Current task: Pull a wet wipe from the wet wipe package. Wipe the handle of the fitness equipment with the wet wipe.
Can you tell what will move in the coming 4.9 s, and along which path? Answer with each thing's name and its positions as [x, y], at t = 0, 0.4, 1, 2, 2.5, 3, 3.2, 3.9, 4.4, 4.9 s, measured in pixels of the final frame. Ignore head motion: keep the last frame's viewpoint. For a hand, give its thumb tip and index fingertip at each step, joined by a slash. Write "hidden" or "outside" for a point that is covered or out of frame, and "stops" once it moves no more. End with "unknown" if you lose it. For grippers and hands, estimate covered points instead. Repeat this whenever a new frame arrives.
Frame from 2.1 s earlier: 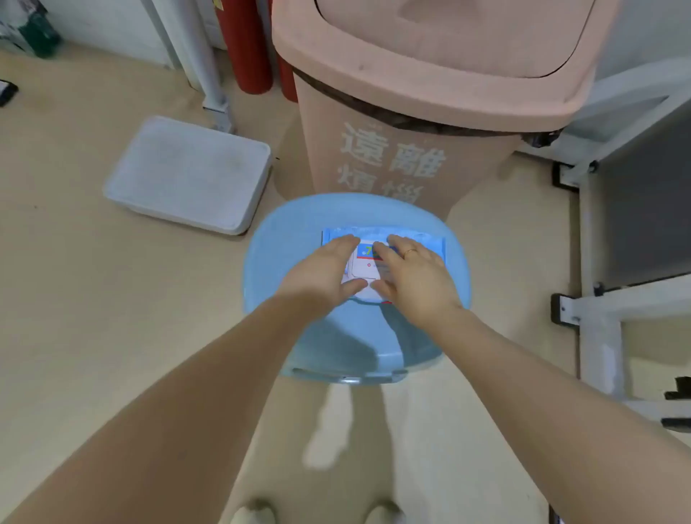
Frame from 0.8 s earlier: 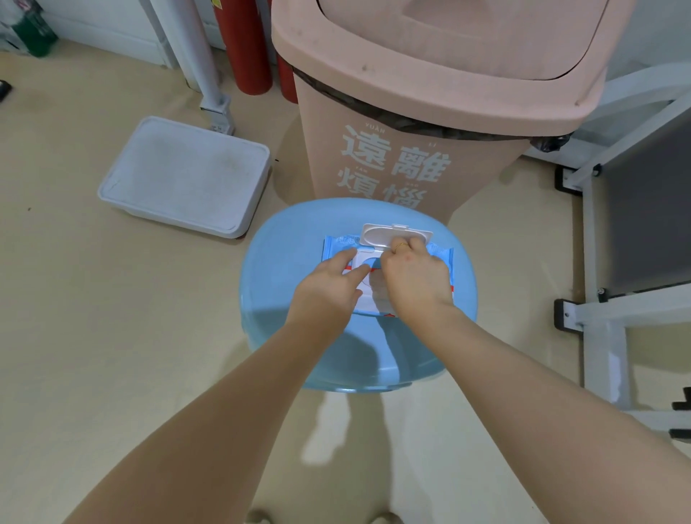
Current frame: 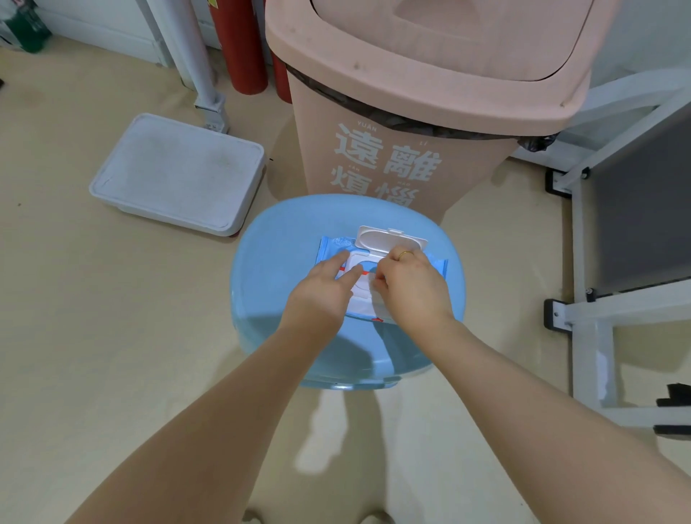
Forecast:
blue and white wet wipe package: [375, 281] [378, 284] [378, 286] [377, 280] [501, 343] [501, 343] [501, 343] hidden hidden hidden
white wet wipe: hidden hidden [386, 281] [469, 278] outside hidden hidden hidden hidden hidden
left hand: [339, 286]/[356, 264] [344, 282]/[359, 258] [343, 281]/[361, 255] [383, 305]/[382, 282] unknown
right hand: [386, 270]/[386, 267] [396, 282]/[391, 289] [392, 273]/[388, 278] [498, 244]/[495, 249] outside unknown

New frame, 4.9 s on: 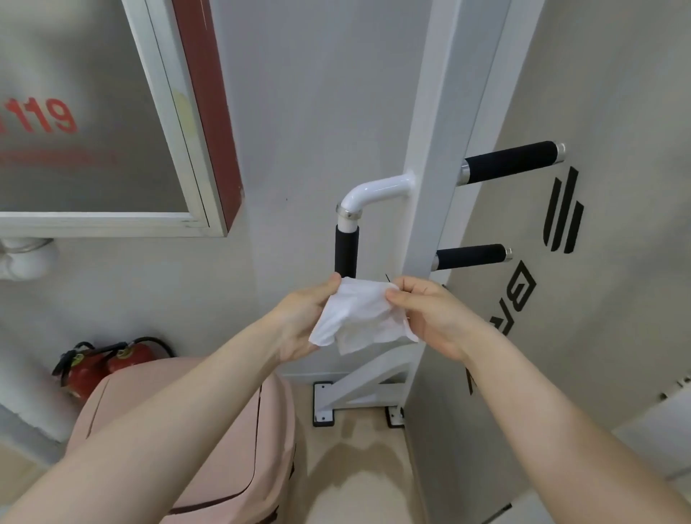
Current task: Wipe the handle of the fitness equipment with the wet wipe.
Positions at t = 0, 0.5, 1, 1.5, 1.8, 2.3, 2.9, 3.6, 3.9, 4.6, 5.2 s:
white wet wipe: [362, 314] [359, 259] [336, 298] [334, 302] [333, 310] [332, 315] [342, 282] [359, 275] [343, 282] [349, 274] [342, 263]
left hand: [339, 278]/[359, 295] [341, 247]/[348, 228] [338, 240]/[346, 229] [330, 239]/[348, 229] [332, 240]/[352, 228] [343, 249]/[351, 233] [337, 247]/[350, 235] [309, 251]/[336, 240] [305, 242]/[327, 228] [289, 244]/[305, 232] [305, 246]/[321, 235]
right hand: [383, 291]/[386, 299] [361, 241]/[356, 253] [343, 280]/[338, 272] [341, 275]/[347, 271] [338, 294]/[346, 289] [334, 299]/[348, 293] [335, 270]/[347, 256] [376, 298]/[340, 269] [358, 302]/[351, 287] [363, 315]/[355, 298] [345, 282]/[349, 281]

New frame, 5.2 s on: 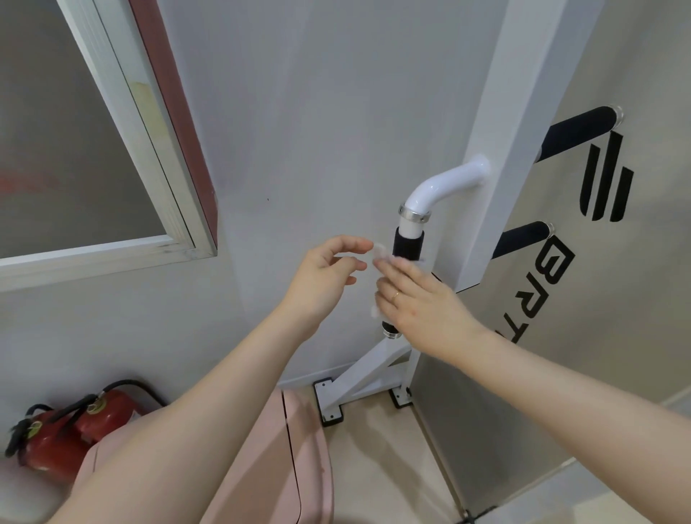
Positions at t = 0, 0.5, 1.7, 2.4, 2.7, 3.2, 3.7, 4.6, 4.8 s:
white wet wipe: [384, 270] [418, 291] [391, 256] [413, 277] [407, 276] [407, 283] [407, 314] [536, 243] [516, 230]
left hand: [351, 260]/[373, 245] [395, 249]/[399, 238] [403, 257]/[398, 225] [395, 253]/[404, 240] [396, 250]/[403, 240] [398, 262]/[400, 236] [395, 260]/[398, 234] [442, 272]/[485, 229] [449, 291]/[479, 229]
right hand: [398, 293]/[393, 288] [431, 270]/[430, 296] [420, 266]/[396, 236] [414, 272]/[411, 244] [403, 266]/[405, 248] [401, 286]/[402, 258] [401, 314]/[383, 289] [562, 243]/[547, 223] [537, 236]/[523, 224]

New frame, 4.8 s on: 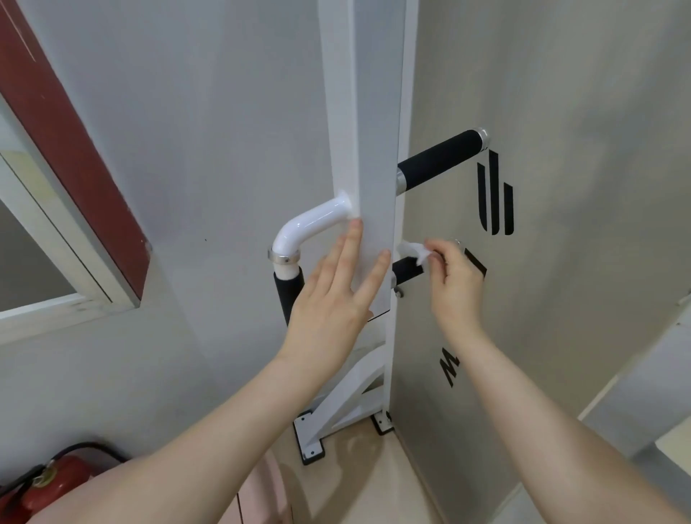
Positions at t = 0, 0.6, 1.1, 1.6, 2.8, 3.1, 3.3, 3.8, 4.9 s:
white wet wipe: [417, 253] [390, 260] [407, 247] [387, 257] [395, 272] [385, 261] [393, 259] [396, 261] [387, 242]
left hand: [352, 323]/[368, 259] [341, 302]/[362, 243] [334, 295]/[362, 241] [338, 297]/[363, 243] [337, 288]/[361, 240] stops
right hand: [435, 257]/[424, 246] [422, 274]/[395, 250] [428, 262]/[402, 248] [417, 265]/[385, 248] [390, 278]/[381, 263] [384, 252]/[378, 257] [394, 240]/[391, 249] [400, 262]/[401, 257] [408, 271]/[379, 249]

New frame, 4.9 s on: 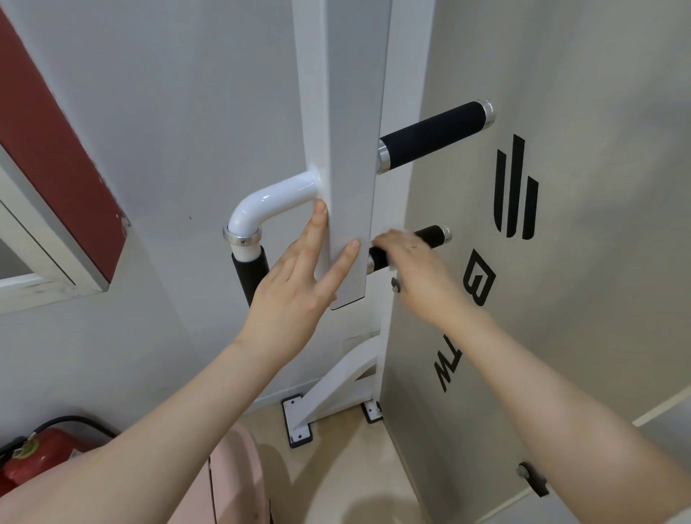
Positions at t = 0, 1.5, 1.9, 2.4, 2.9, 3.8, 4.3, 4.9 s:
white wet wipe: [384, 237] [384, 270] [437, 232] [396, 273] [407, 255] [427, 131] [400, 144] [406, 138]
left hand: [324, 290]/[349, 236] [323, 296]/[359, 243] [320, 295]/[358, 245] [320, 287]/[354, 240] [316, 284]/[349, 237] [364, 218]/[327, 97] [343, 178]/[320, 87] [342, 169]/[309, 72]
right hand: [407, 271]/[375, 243] [397, 267]/[375, 259] [453, 241]/[440, 228] [379, 273]/[375, 262] [405, 257]/[398, 252] [444, 116]/[435, 118] [414, 142]/[401, 127] [423, 140]/[409, 125]

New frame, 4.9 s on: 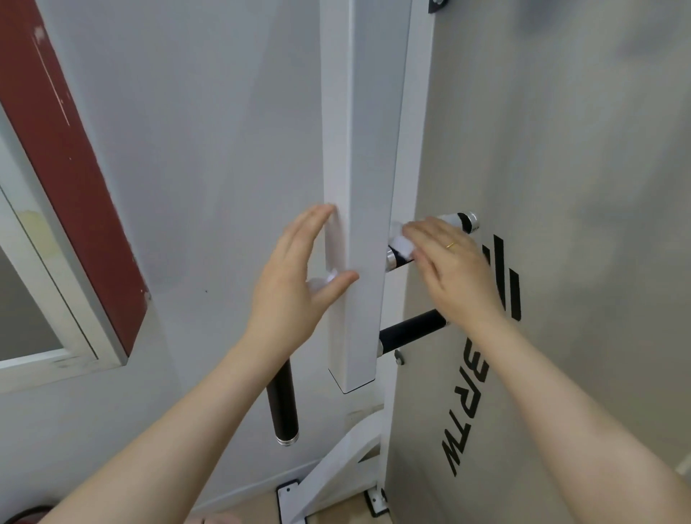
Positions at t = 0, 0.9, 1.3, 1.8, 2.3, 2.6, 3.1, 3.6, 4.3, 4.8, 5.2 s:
white wet wipe: [406, 240] [404, 255] [472, 242] [470, 242] [426, 263] [411, 276] [434, 232] [417, 243] [425, 224] [402, 231] [425, 226]
left hand: [357, 270]/[334, 202] [357, 283]/[329, 211] [356, 282]/[332, 212] [355, 281]/[330, 213] [361, 282]/[331, 210] [358, 283]/[332, 213] [362, 286]/[336, 212] [358, 285]/[332, 211] [355, 281]/[329, 212] [354, 273]/[329, 208] [359, 277]/[331, 209]
right hand: [420, 243]/[408, 229] [407, 261]/[396, 248] [473, 240]/[473, 230] [451, 243]/[460, 235] [405, 269]/[406, 260] [400, 284]/[399, 275] [456, 236]/[434, 220] [419, 231]/[399, 234] [439, 215]/[420, 218] [429, 239]/[396, 226] [450, 244]/[433, 226]

